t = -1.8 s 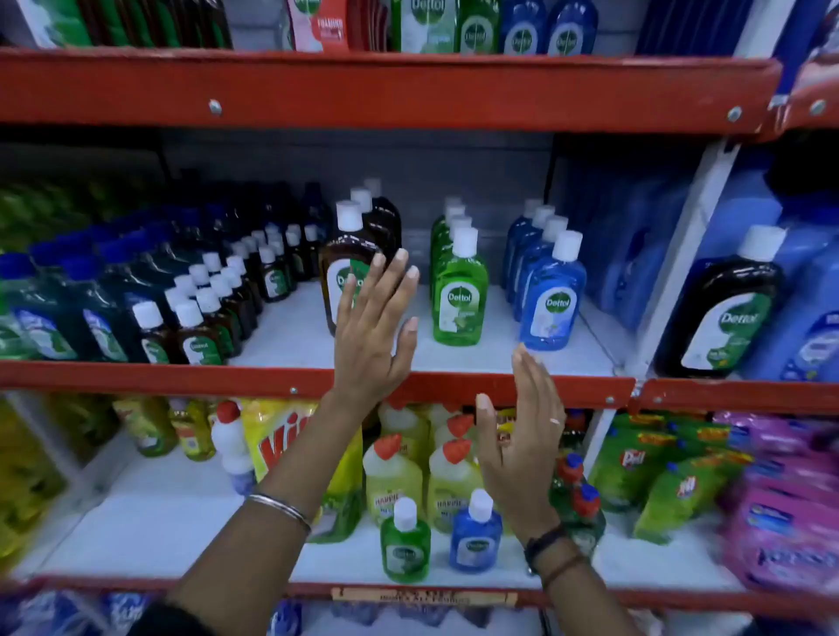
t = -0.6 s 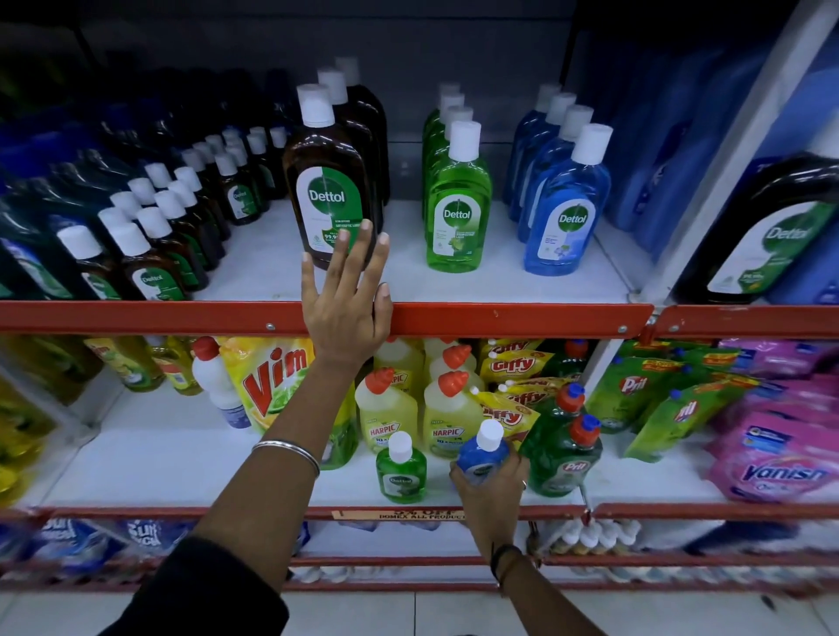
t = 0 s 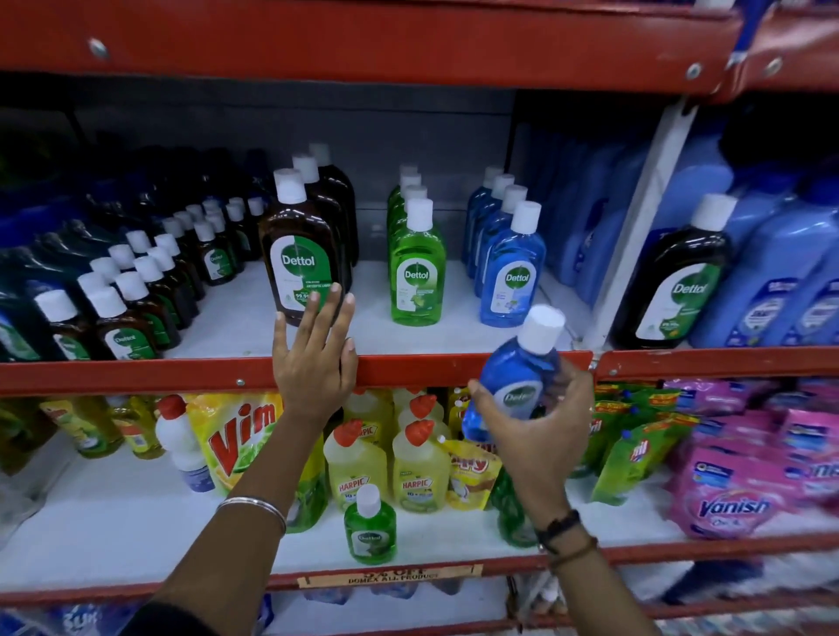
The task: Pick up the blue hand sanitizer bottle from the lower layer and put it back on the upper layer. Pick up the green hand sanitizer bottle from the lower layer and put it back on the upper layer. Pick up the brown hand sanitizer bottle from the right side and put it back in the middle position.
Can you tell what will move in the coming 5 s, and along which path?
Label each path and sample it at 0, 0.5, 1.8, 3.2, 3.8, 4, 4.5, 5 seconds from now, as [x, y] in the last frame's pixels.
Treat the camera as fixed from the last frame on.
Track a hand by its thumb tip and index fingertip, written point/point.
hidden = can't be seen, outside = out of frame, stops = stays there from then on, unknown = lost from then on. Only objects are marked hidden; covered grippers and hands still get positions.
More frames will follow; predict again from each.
blue Dettol bottle with white cap: [516, 380] [530, 291] [522, 292] stops
green Dettol bottle with white cap: [371, 530] [371, 530] [362, 522] [436, 264] [419, 288] stops
left hand: [343, 332]/[341, 291] [344, 332]/[342, 291] [316, 330]/[303, 284] [315, 333]/[304, 287] stops
right hand: [473, 385]/[541, 364] [496, 289]/[564, 269] [323, 528]/[404, 502] [400, 258]/[473, 236] [385, 279]/[455, 260] [382, 278]/[460, 258] [656, 263]/[720, 259] [630, 286]/[729, 275]

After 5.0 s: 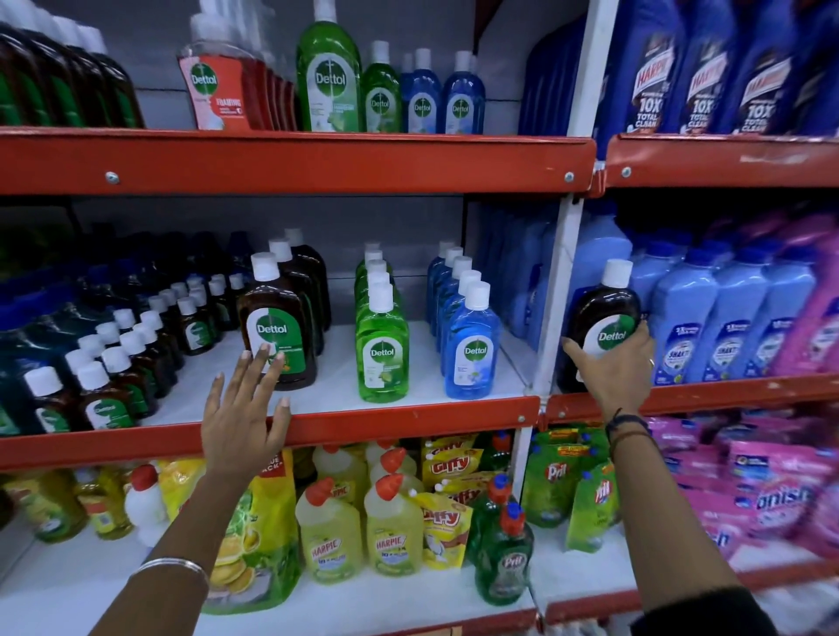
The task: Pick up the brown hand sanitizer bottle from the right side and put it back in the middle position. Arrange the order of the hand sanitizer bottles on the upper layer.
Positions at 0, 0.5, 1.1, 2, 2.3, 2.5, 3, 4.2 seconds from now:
large brown Dettol bottle with white cap: [603, 329] [630, 314] [355, 329] [276, 348] [270, 349] [268, 350] [259, 349] [266, 349]
left hand: [283, 398]/[276, 357] [284, 401]/[277, 358] [220, 396]/[217, 356] [217, 385]/[218, 347] [180, 356]/[219, 330] [160, 353]/[223, 326] [139, 354]/[213, 323] [327, 340]/[355, 313]
right hand: [563, 337]/[643, 323] [579, 314]/[676, 313] [288, 347]/[391, 309] [251, 339]/[310, 338] [344, 335]/[313, 341] [341, 335]/[308, 346] [332, 337]/[297, 350] [432, 333]/[398, 335]

